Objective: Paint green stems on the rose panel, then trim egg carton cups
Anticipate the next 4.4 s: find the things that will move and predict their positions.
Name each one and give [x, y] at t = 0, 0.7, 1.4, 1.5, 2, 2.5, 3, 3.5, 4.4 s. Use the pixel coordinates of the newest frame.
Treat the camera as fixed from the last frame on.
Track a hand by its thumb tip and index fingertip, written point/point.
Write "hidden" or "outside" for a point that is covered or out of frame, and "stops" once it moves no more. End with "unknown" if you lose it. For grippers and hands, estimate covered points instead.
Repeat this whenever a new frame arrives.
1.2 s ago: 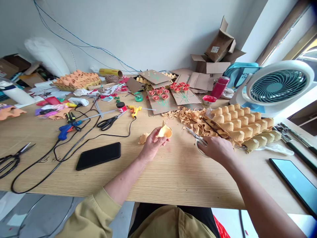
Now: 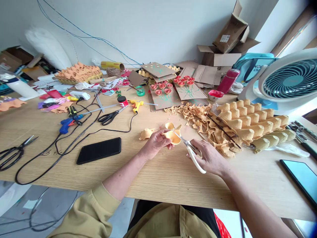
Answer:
left hand: [172, 140]/[173, 134] [166, 133]/[170, 135] [174, 144]/[168, 135] [174, 144]/[168, 136] [171, 141]/[168, 134] [170, 139]/[168, 134] [170, 141]/[169, 134] [167, 138]/[169, 133] [174, 145]/[169, 130]

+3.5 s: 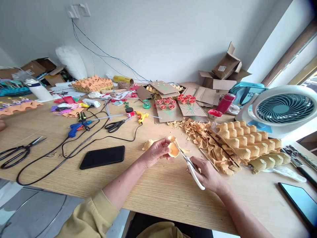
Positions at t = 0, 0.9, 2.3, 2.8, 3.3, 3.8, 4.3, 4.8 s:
left hand: [171, 150]/[173, 146] [177, 157]/[173, 143] [177, 155]/[173, 143] [178, 156]/[174, 144] [179, 158]/[175, 145] [180, 159]/[175, 146] [180, 159]/[176, 146] [176, 154]/[174, 146]

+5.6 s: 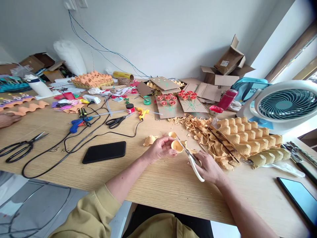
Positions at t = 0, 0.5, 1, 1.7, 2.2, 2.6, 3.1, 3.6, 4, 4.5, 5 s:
white-handled scissors: [190, 158] [191, 159] [190, 159] [191, 160] [200, 150] [196, 151] [199, 156] [199, 146] [192, 147] [190, 149] [191, 149]
orange egg carton cup: [177, 146] [175, 145] [176, 147] [175, 146] [171, 140] [166, 135] [164, 135] [168, 140] [167, 141] [170, 142] [171, 143]
left hand: [179, 153]/[177, 144] [176, 148]/[177, 144] [177, 149]/[178, 144] [174, 148]/[177, 145] [172, 145]/[175, 135] [170, 141]/[166, 130] [171, 141]/[166, 130] [176, 147]/[172, 135] [176, 147]/[172, 138] [177, 150]/[175, 139] [177, 151]/[175, 140]
right hand: [188, 161]/[196, 165] [188, 162]/[197, 167] [187, 162]/[194, 166] [189, 161]/[197, 167] [196, 153]/[199, 157] [196, 155]/[202, 159] [201, 159]/[206, 157] [199, 150]/[206, 154] [190, 150]/[196, 156] [189, 153]/[194, 157] [191, 153]/[196, 158]

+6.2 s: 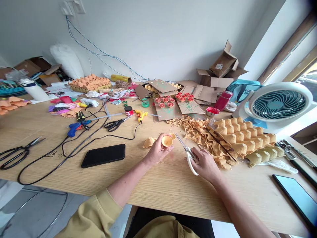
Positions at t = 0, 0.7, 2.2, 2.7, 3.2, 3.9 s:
orange egg carton cup: [167, 141] [170, 142] [173, 146] [171, 143] stops
left hand: [175, 147]/[171, 138] [176, 149]/[171, 139] [179, 153]/[173, 142] [178, 151]/[171, 140] [176, 149]/[174, 136] [176, 148]/[175, 137]

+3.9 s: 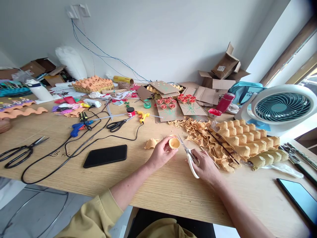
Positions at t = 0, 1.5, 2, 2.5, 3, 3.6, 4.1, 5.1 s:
white-handled scissors: [188, 155] [207, 142] [191, 150] [191, 157] [199, 147] [195, 162] [197, 150] [186, 156]
orange egg carton cup: [174, 143] [170, 136] [173, 143] [173, 143] [161, 131] [158, 129] [163, 133] [173, 143]
left hand: [178, 150]/[177, 139] [173, 140]/[170, 131] [176, 150]/[174, 139] [176, 148]/[176, 139] [166, 135]/[162, 127] [163, 133]/[158, 124] [167, 138]/[163, 128] [177, 150]/[174, 140]
right hand: [187, 158]/[193, 162] [202, 143]/[201, 151] [186, 154]/[195, 161] [192, 152]/[186, 165] [197, 148]/[194, 155] [194, 165]/[202, 170] [195, 153]/[202, 157] [185, 159]/[190, 162]

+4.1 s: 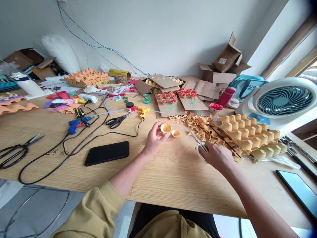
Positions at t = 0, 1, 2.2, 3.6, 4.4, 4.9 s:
white-handled scissors: [200, 145] [189, 150] [191, 150] stops
orange egg carton cup: [166, 128] [176, 138] [178, 142] [179, 143] [177, 140] [176, 137]
left hand: [170, 133]/[166, 123] [181, 145]/[178, 135] [183, 150]/[179, 139] [181, 150]/[178, 139] [180, 146]/[179, 136] [181, 146]/[177, 133]
right hand: [198, 147]/[204, 151] [189, 154]/[193, 156] [190, 155]/[197, 157] [191, 154]/[198, 158] stops

